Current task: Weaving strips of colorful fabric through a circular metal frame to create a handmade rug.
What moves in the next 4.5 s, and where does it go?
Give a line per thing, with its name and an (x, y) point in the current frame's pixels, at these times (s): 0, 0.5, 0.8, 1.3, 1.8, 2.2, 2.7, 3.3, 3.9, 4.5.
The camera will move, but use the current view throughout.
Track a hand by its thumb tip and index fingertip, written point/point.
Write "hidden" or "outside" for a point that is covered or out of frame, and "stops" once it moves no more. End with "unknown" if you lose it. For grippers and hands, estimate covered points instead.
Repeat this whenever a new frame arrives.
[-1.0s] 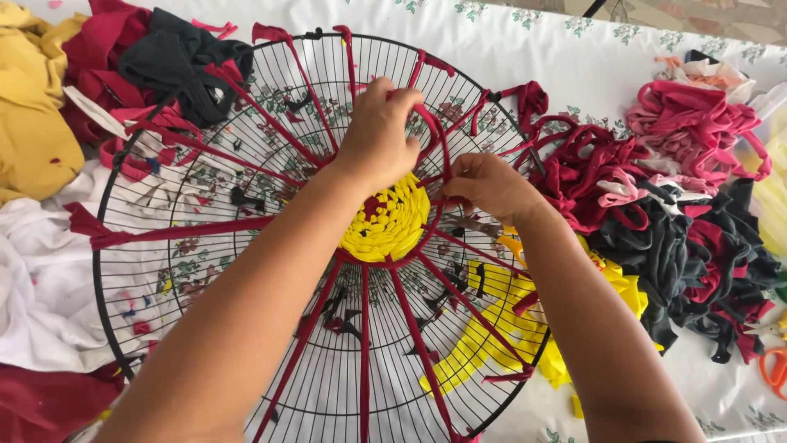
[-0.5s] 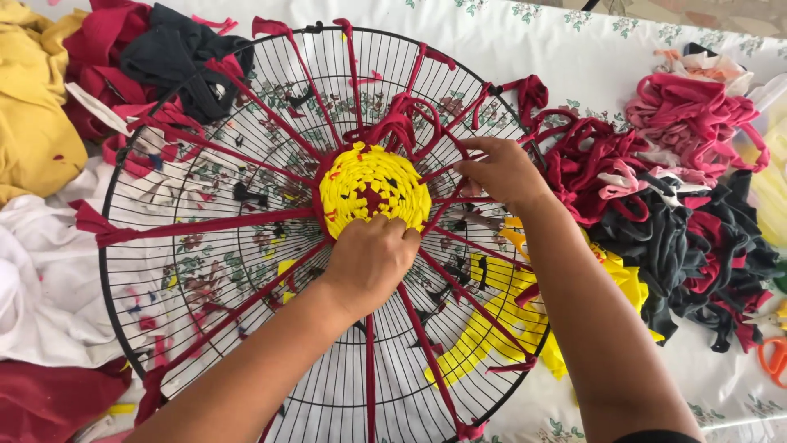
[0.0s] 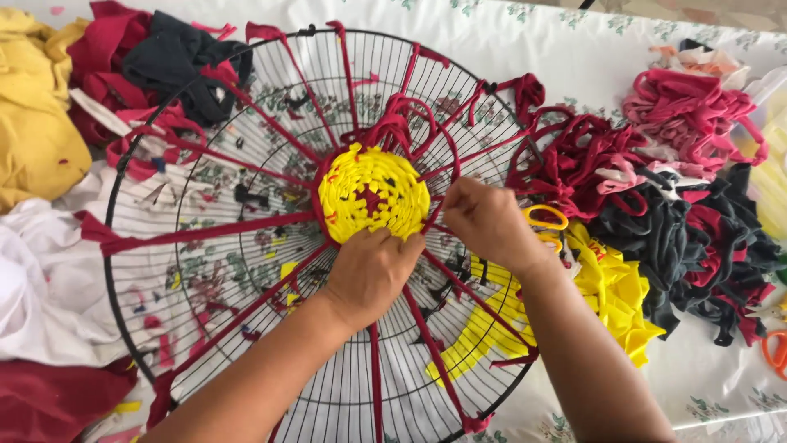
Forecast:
dark red fabric strip: (421, 126) (428, 128) (429, 128) (426, 126) (427, 125) (424, 127) (429, 129) (427, 126) (414, 121) (445, 179)
left hand: (403, 244)/(409, 245) (405, 258)/(409, 264) (406, 267)/(407, 249) (435, 231)/(425, 225) (424, 224)/(430, 219) (388, 250)/(391, 248) (365, 231)/(383, 231) (397, 171)/(416, 168) (463, 166)/(466, 167) (436, 158)/(440, 154)
right hand: (448, 218)/(449, 209) (442, 216)/(441, 211) (446, 212)/(454, 213) (450, 190)/(466, 205) (442, 222)/(439, 206) (444, 210)/(451, 209) (442, 214)/(454, 215) (440, 206)/(449, 206) (439, 214)/(446, 211) (440, 213)/(449, 203)

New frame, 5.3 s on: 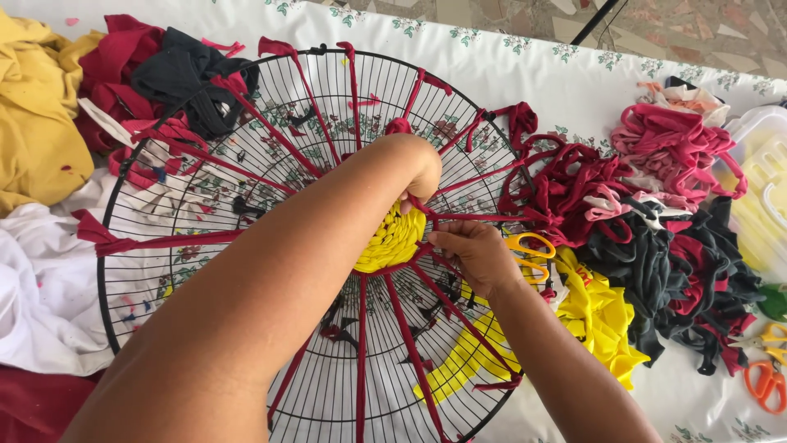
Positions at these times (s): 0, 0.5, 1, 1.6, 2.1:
dark red fabric strip: (418, 204) (419, 206) (431, 209) (438, 204) (430, 210)
left hand: (418, 196)/(393, 210) (424, 205)/(407, 217) (424, 189)/(423, 187) (434, 176)/(428, 188) (414, 172)/(411, 176)
right hand: (429, 238)/(436, 229) (428, 239)/(435, 226) (432, 237)/(436, 224) (432, 234)/(440, 229) (443, 229)/(444, 227)

